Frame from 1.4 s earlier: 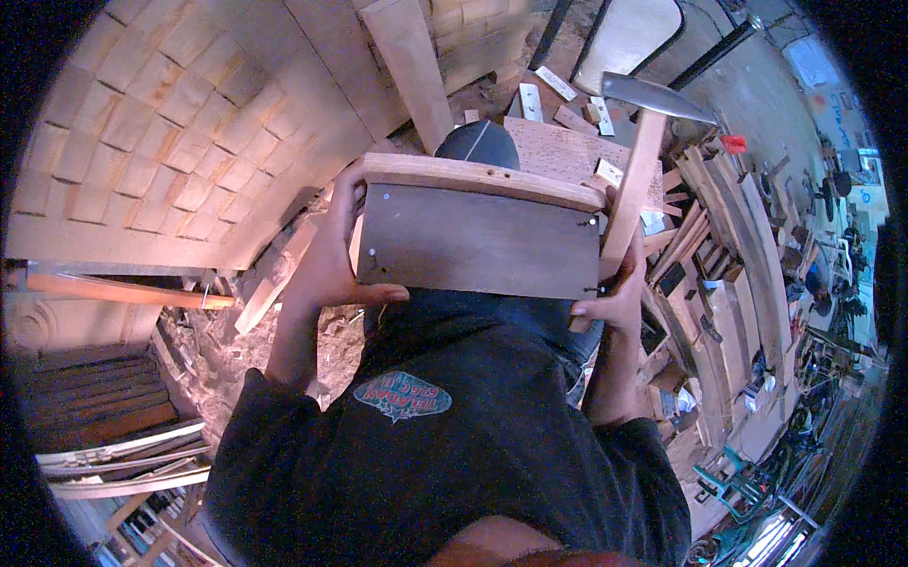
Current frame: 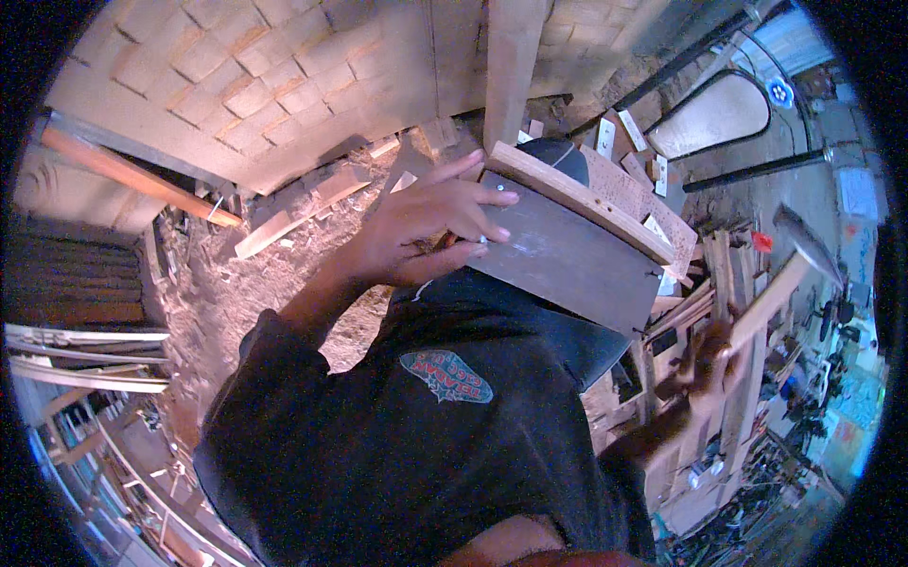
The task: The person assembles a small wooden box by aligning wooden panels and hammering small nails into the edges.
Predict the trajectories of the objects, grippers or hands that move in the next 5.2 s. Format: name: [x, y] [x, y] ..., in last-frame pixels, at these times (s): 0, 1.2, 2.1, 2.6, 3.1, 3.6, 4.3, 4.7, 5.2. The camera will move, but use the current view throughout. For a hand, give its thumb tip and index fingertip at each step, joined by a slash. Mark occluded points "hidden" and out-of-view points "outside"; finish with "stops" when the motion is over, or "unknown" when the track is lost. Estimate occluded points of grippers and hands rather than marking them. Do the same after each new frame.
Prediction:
left hand: [484, 247]/[481, 243] [492, 257]/[476, 253] [497, 264]/[489, 257] [497, 262]/[484, 259] [501, 273]/[501, 256] [543, 174]/[560, 135] [529, 104]/[529, 78] [519, 99]/[519, 84] [493, 77]/[505, 98]
right hand: [719, 347]/[726, 311] [620, 384]/[630, 353] [614, 380]/[628, 359] [620, 379]/[632, 352] [640, 366]/[646, 341] [690, 334]/[692, 309] [610, 241]/[622, 239] [594, 237]/[607, 234] [590, 227]/[611, 223]

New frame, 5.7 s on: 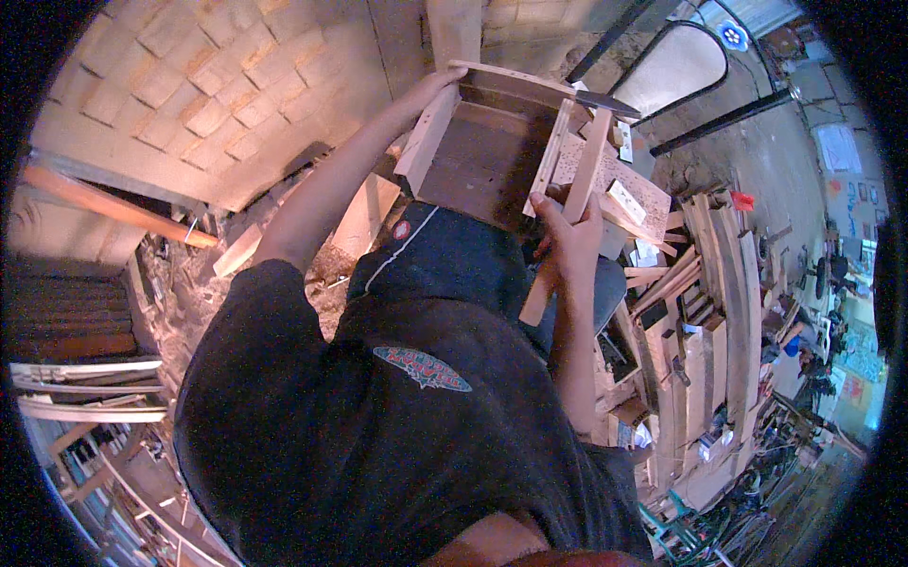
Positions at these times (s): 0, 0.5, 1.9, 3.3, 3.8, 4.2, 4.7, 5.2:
left hand: [463, 66]/[466, 83] [468, 82]/[458, 74] [585, 156]/[572, 73] [565, 134]/[577, 108] [577, 130]/[581, 128] [574, 139]/[575, 131] [579, 147]/[583, 130] [582, 151]/[585, 132]
right hand: [537, 195]/[560, 190] [538, 224]/[562, 213] [698, 237]/[687, 233] [658, 187]/[656, 201] [652, 185]/[652, 201] [649, 184]/[651, 197] [668, 248]/[661, 250] [621, 228]/[624, 229]

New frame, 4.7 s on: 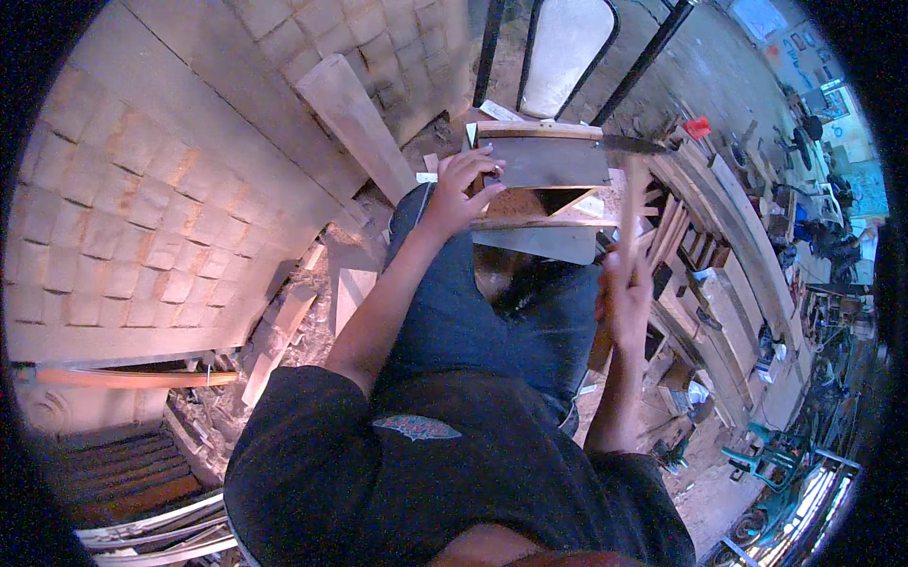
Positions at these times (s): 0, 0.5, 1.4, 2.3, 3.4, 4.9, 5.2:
left hand: [501, 189]/[498, 170] [506, 191]/[500, 171] [512, 196]/[508, 177] [507, 190]/[509, 169] [499, 194]/[501, 166] [502, 192]/[507, 159] [520, 189]/[510, 156]
right hand: [626, 252]/[623, 254] [566, 263]/[572, 258] [588, 250]/[596, 247] [513, 178]/[525, 188] [559, 248]/[563, 262] [551, 234]/[561, 236] [593, 190]/[595, 201]

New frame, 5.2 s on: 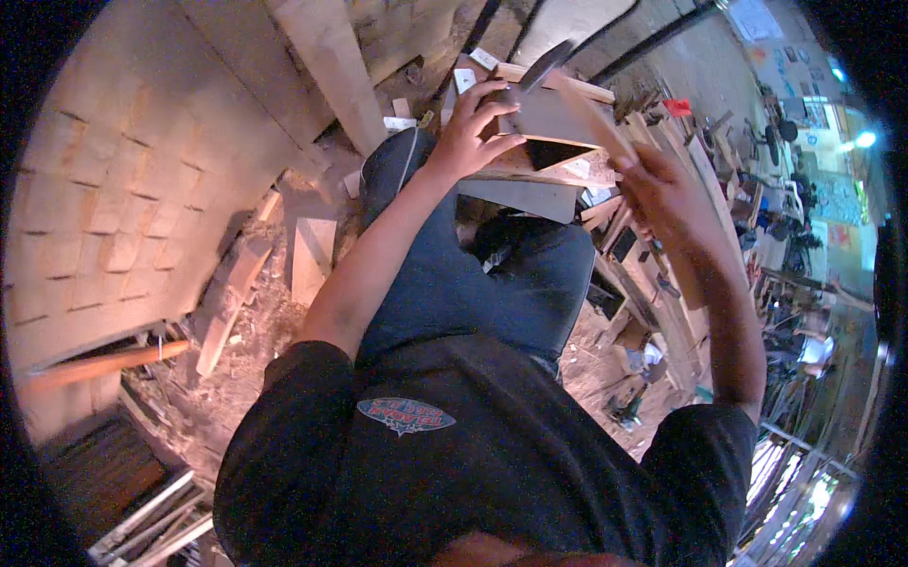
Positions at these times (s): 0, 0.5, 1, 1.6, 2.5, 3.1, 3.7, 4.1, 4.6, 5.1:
left hand: [522, 140]/[518, 105] [520, 145]/[514, 108] [523, 148]/[520, 111] [525, 150]/[522, 107] [527, 158]/[525, 112] [522, 150]/[522, 108] [517, 144]/[516, 106] [488, 121]/[506, 105] [489, 88]/[473, 66] [495, 102]/[484, 71]
right hand: [619, 155]/[614, 165] [643, 104]/[641, 119] [647, 107]/[645, 117] [650, 92]/[647, 102] [657, 137]/[652, 139] [637, 184]/[635, 156] [553, 207]/[553, 212] [566, 250]/[561, 261] [553, 256]/[551, 252] [533, 207]/[538, 213]

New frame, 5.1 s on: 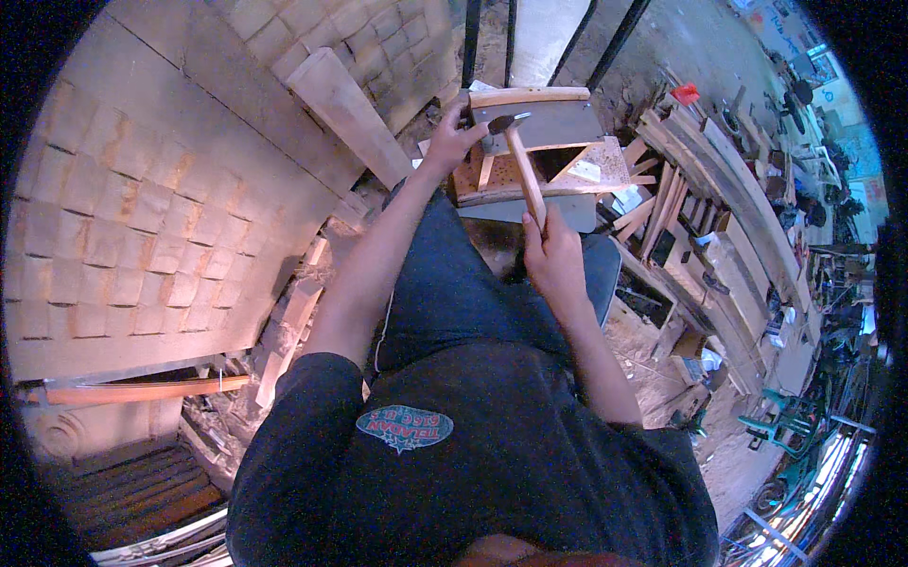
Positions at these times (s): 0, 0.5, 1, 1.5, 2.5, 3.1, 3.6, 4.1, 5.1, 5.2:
left hand: [489, 128]/[476, 102] [497, 126]/[480, 104] [500, 126]/[482, 104] [502, 128]/[481, 105] [499, 128]/[478, 103] [502, 129]/[481, 104] [503, 131]/[482, 104] [485, 132]/[462, 108] [460, 118]/[443, 93] [462, 123]/[444, 96]
right hand: [527, 215]/[536, 221] [540, 214]/[552, 216] [546, 210]/[561, 213] [534, 220]/[550, 216] [538, 215]/[558, 217] [538, 214]/[552, 215] [549, 211]/[562, 213] [579, 255]/[588, 261] [578, 308]/[579, 315] [577, 307]/[579, 315]

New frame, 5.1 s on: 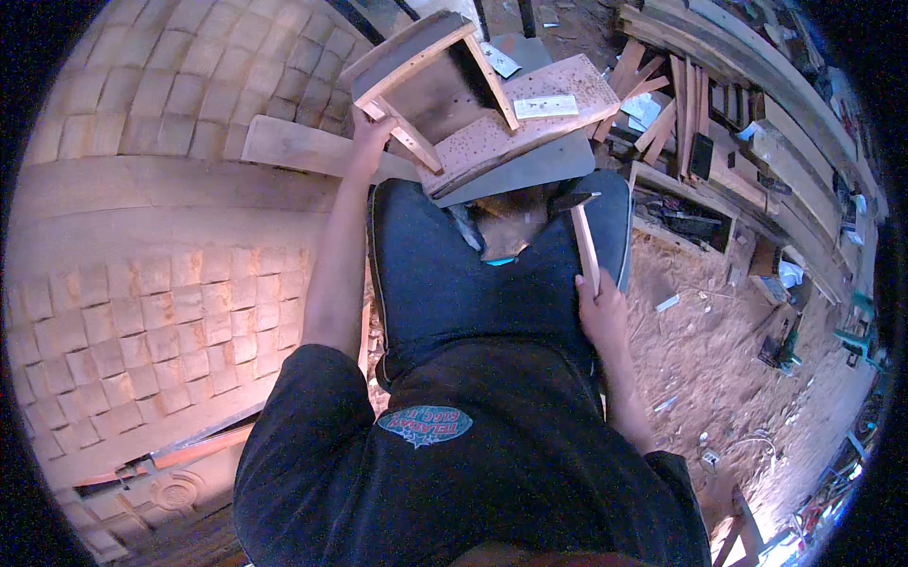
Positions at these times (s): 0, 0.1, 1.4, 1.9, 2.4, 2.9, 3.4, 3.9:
left hand: [392, 117]/[371, 99] [396, 121]/[372, 102] [434, 145]/[385, 114] [382, 109]/[385, 108] [377, 111]/[378, 110] [377, 113]/[376, 115] [372, 118]/[366, 118] [364, 115]/[373, 110]
right hand: [582, 274]/[591, 279] [582, 273]/[592, 279] [587, 274]/[598, 274] [510, 212]/[491, 217] [465, 198]/[449, 205] [480, 196]/[465, 204] [475, 205]/[460, 213] [483, 210]/[470, 218]

